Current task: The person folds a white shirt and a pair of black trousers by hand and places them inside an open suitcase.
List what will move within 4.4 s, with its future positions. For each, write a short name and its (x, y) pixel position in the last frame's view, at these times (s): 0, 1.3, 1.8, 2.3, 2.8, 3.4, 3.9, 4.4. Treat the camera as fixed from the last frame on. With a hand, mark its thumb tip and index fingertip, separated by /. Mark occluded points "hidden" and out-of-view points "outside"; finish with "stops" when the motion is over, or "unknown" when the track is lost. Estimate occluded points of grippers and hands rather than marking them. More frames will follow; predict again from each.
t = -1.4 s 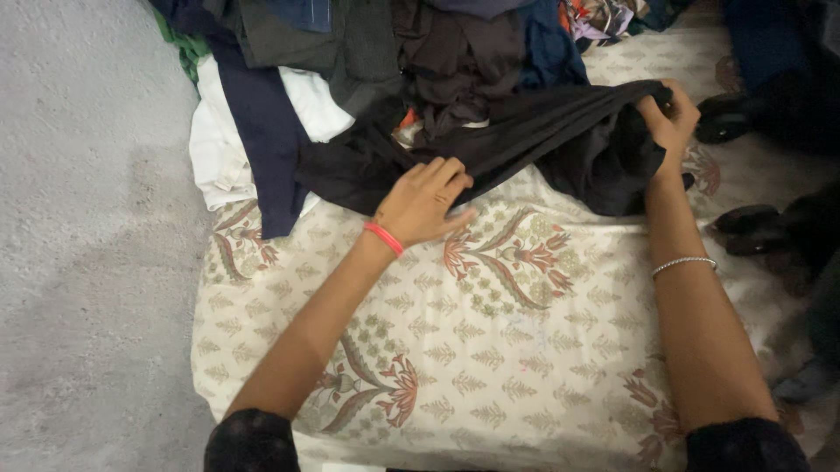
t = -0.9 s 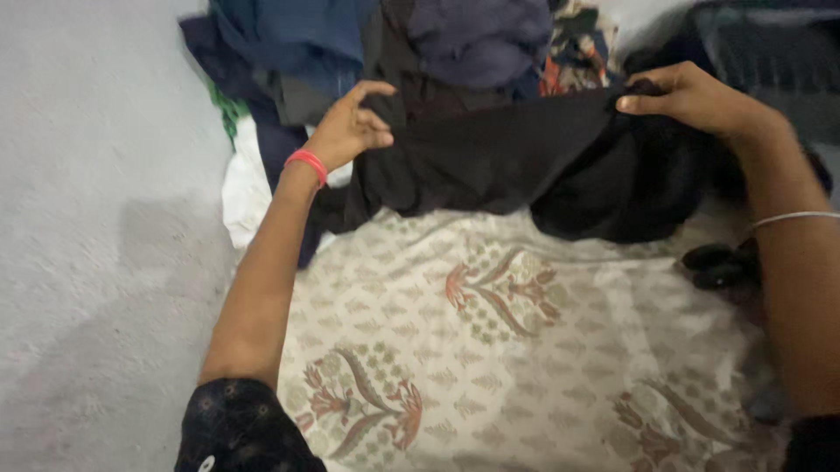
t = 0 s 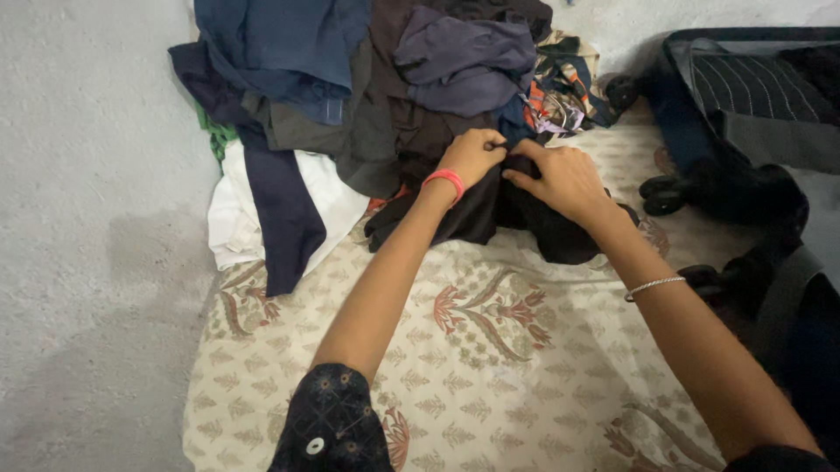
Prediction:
black trousers: (512, 197) (507, 197) (515, 190) (506, 192) (511, 164) (479, 183) (517, 215) (521, 219)
left hand: (504, 152)/(502, 141) (431, 197)/(415, 171) (434, 231)/(422, 210) (428, 195)/(407, 176) (392, 144)/(396, 113) (367, 76)/(373, 74) (508, 149)/(488, 91) (540, 160)/(515, 109)
right hand: (508, 178)/(520, 155) (530, 167)/(543, 160) (530, 165)/(542, 159) (527, 166)/(543, 162) (562, 128)/(580, 100) (484, 213)/(485, 186) (558, 81)/(534, 107) (577, 89)/(550, 110)

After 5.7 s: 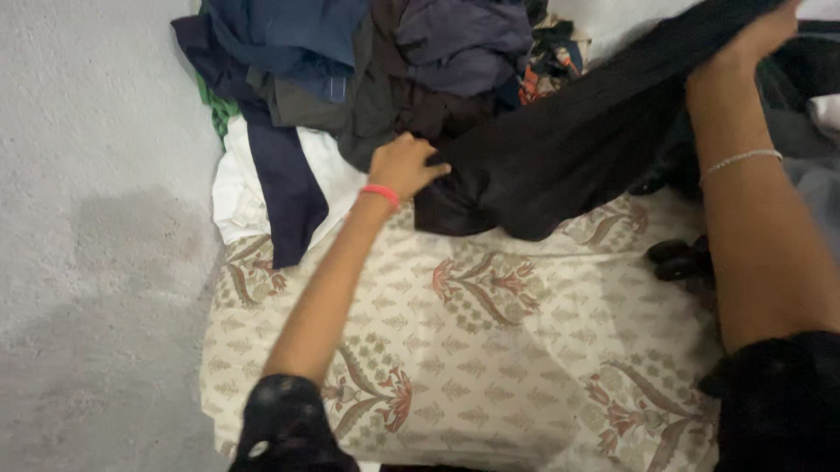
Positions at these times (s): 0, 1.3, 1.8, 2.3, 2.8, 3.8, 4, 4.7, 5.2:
black trousers: (571, 147) (512, 137) (509, 198) (501, 221) (504, 243) (492, 250) (494, 245) (499, 238) (485, 233)
left hand: (454, 175)/(443, 156) (308, 83)/(304, 73) (343, 250)/(350, 234) (310, 229)/(320, 218) (410, 188)/(418, 169) (414, 185)/(417, 172) (406, 184)/(403, 177) (427, 193)/(413, 175) (456, 219)/(451, 188)
right hand: outside (749, 38)/(710, 30) (664, 145)/(673, 172) (571, 172)/(578, 168) (433, 175)/(425, 161) (375, 167)/(379, 174) (374, 178)/(371, 174) (533, 179)/(537, 176) (561, 205)/(562, 190)

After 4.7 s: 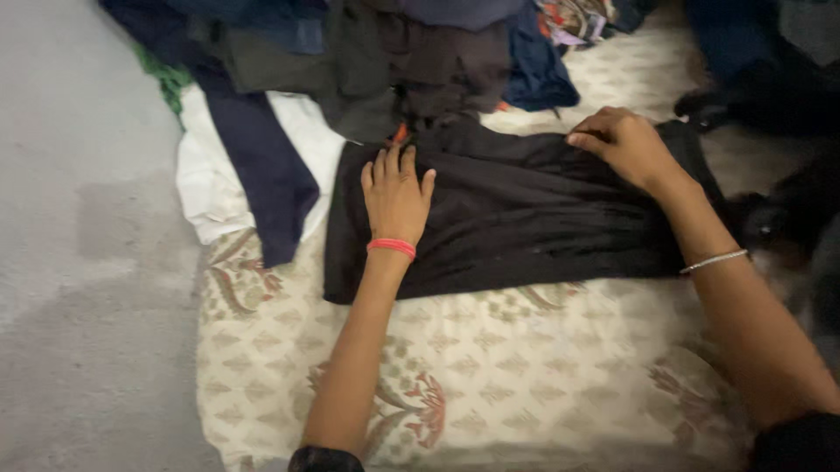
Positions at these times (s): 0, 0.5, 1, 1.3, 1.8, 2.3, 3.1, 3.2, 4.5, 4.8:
black trousers: (518, 210) (501, 206) (504, 203) (507, 207) (502, 210) (498, 209) (525, 207) (541, 201) (585, 205) (583, 209)
left hand: (432, 171)/(411, 147) (473, 205)/(464, 163) (490, 232)/(488, 179) (493, 243)/(499, 193) (572, 211)/(579, 171) (576, 235)/(577, 170) (387, 173)/(375, 159) (427, 151)/(407, 127) (546, 206)/(516, 156) (548, 206)/(518, 157)
right hand: (570, 141)/(573, 136) (605, 171)/(606, 152) (625, 155)/(635, 145) (621, 133)/(627, 132) (637, 168)/(662, 150) (635, 171)/(668, 131) (467, 152)/(444, 138) (502, 143)/(461, 123) (458, 129)/(454, 120) (445, 153)/(450, 141)

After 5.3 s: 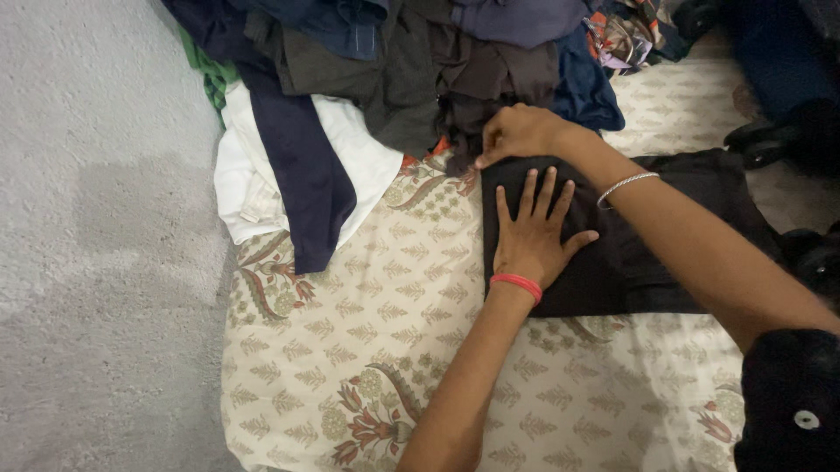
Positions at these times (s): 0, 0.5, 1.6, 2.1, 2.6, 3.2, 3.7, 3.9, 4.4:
black trousers: (623, 236) (624, 232) (628, 233) (643, 234) (617, 235) (623, 224) (617, 224) (637, 229) (598, 233)
left hand: (597, 236)/(569, 179) (598, 234)/(569, 179) (596, 239)/(574, 182) (502, 205)/(469, 183) (532, 187)/(513, 158) (694, 151)/(633, 118) (660, 260)/(641, 205) (657, 202)/(646, 179) (643, 133)/(632, 118)
right hand: (481, 162)/(491, 151) (484, 147)/(495, 137) (558, 136)/(559, 134) (554, 174)/(585, 137) (540, 179)/(546, 164) (733, 155)/(652, 149) (692, 159)/(683, 133) (708, 137)/(699, 128) (652, 169)/(688, 147)

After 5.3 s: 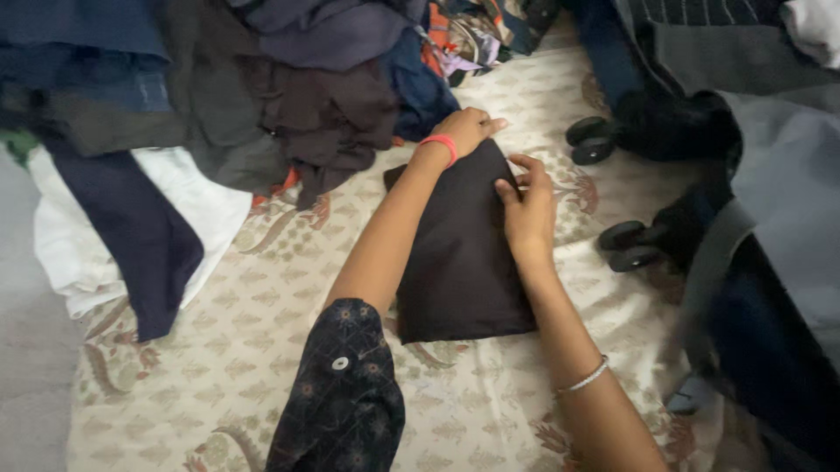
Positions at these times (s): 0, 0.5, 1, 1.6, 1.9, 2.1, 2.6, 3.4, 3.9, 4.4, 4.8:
black trousers: (466, 249) (456, 241) (462, 242) (451, 243) (454, 239) (455, 239) (453, 238) (457, 240) (465, 242) (477, 244) (472, 236)
left hand: (506, 119)/(488, 136) (460, 133)/(451, 136) (497, 115)/(480, 125) (418, 126)/(407, 139) (396, 170)/(382, 166) (397, 170)/(390, 166) (395, 163)/(387, 165) (396, 148)/(393, 152) (413, 145)/(406, 147) (418, 149)/(417, 151) (408, 146)/(407, 139)
right hand: (497, 184)/(516, 158) (457, 188)/(490, 144) (456, 189)/(488, 148) (444, 193)/(466, 150) (419, 217)/(428, 162) (418, 220)/(427, 164) (418, 220)/(426, 166) (419, 224)/(425, 173) (450, 177)/(450, 140) (478, 144)/(483, 145) (502, 137)/(516, 131)

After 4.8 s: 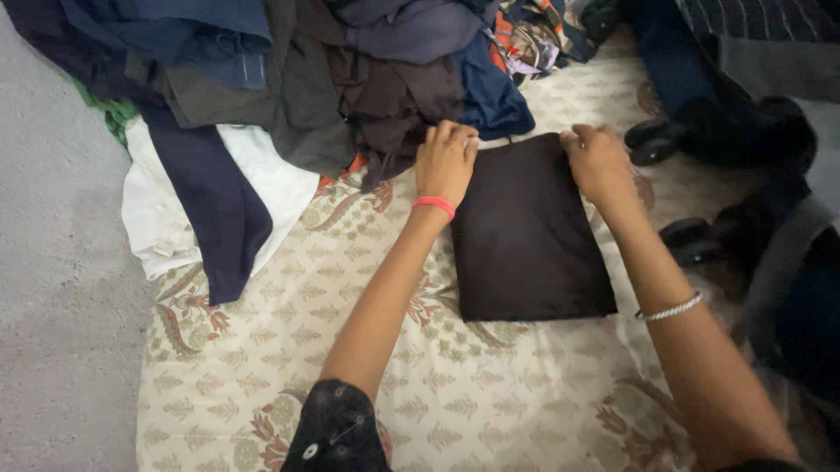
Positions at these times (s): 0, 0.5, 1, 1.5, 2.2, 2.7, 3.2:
black trousers: (529, 231) (526, 225) (531, 226) (646, 70) outside (721, 26) (755, 18)
left hand: (474, 141)/(472, 135) (544, 213)/(520, 170) (547, 208)/(527, 169) (539, 111)/(583, 112) outside (659, 33)/outside (671, 7)/outside
right hand: (564, 138)/(575, 133) (552, 187)/(582, 202) (562, 181)/(553, 184) outside/(694, 3) outside (752, 55)/(763, 68) (763, 39)/(811, 50)

